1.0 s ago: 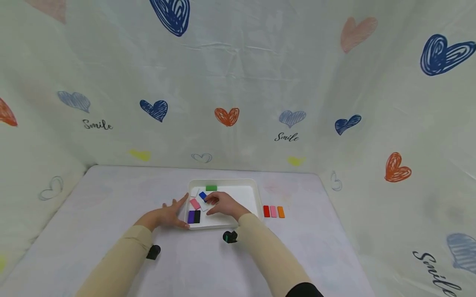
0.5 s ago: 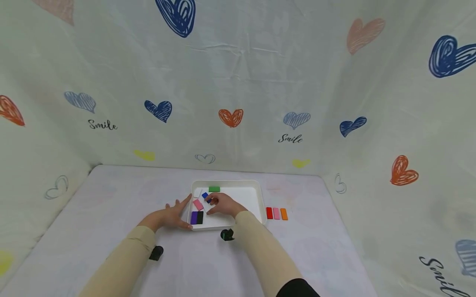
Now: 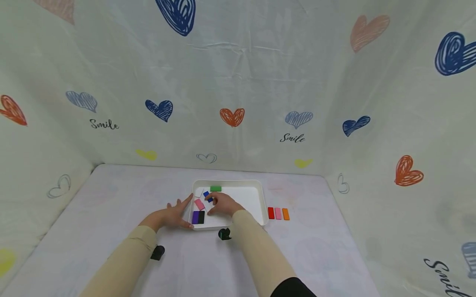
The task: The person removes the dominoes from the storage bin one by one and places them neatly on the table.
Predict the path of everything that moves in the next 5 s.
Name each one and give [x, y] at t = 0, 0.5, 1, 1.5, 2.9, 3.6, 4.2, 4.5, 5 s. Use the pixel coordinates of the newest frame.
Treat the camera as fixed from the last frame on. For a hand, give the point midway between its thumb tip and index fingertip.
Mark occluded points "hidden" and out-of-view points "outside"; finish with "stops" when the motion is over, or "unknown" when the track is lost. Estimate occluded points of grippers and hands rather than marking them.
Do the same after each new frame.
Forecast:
white domino: [207, 205] [207, 206] [210, 209] [216, 212] [255, 212] [276, 210] [291, 213] stops
right hand: [202, 209] [204, 211] [205, 212] [212, 216] [252, 215] [274, 213] [288, 215] [290, 215] [292, 215]

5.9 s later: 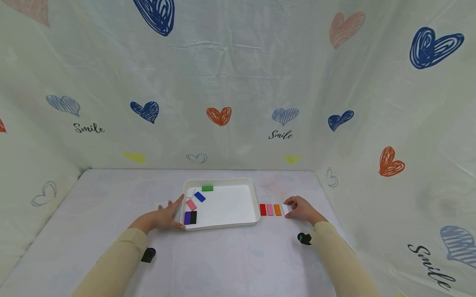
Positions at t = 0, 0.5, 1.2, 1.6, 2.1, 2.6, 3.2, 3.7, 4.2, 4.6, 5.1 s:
right hand: [283, 212] [283, 211] [265, 204] [252, 206] [232, 213] [215, 218] [200, 221] [193, 220] [187, 221] [188, 223] [190, 225]

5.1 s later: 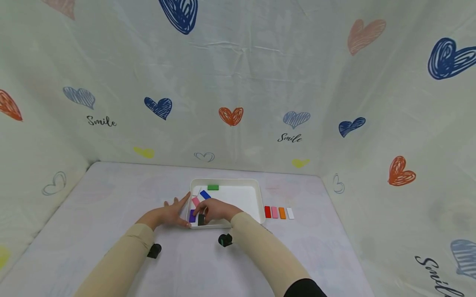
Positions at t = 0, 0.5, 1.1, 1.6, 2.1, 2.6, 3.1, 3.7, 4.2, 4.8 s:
black domino: [201, 219] [206, 219] [219, 214] [234, 212] [248, 211] [267, 206] [282, 210] [293, 212] [298, 211] [300, 213]
right hand: [196, 222] [199, 222] [215, 214] [230, 213] [245, 209] [262, 210] [278, 213] [289, 215] [294, 215] [297, 216]

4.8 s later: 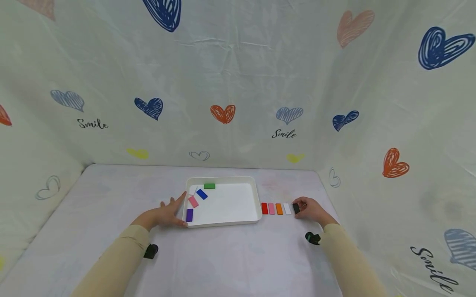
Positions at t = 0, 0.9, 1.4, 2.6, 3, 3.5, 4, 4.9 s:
green domino: [210, 186] [210, 186] [210, 186] [210, 186] [210, 186] [210, 186] [188, 205] [191, 219]
white plastic tray: [222, 202] [222, 202] [223, 202] [212, 212] [208, 218] [204, 219] stops
left hand: [182, 212] [182, 211] [182, 211] [169, 223] [163, 228] [159, 232] [159, 232] unknown
right hand: [293, 212] [292, 211] [291, 208] [237, 201] [217, 205] [196, 213] [187, 214] [191, 219]

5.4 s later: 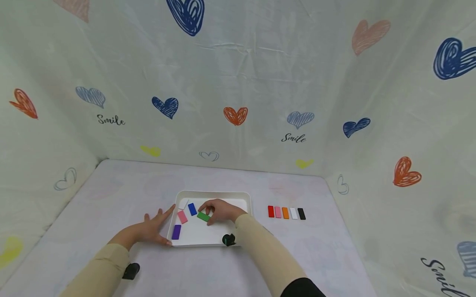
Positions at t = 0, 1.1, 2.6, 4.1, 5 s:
green domino: [204, 217] [208, 216] [249, 219] [273, 223] [273, 224]
right hand: [199, 221] [203, 219] [243, 221] [269, 227] [269, 227]

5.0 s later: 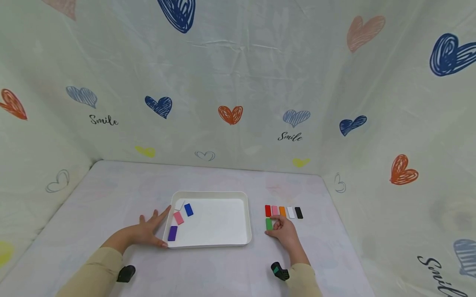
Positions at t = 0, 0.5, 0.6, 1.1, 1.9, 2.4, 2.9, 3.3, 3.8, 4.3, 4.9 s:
right hand: [266, 227] [266, 227] [266, 227] [267, 227] [251, 227] [230, 226] [214, 221] [202, 218] [192, 217] [186, 215] [183, 214]

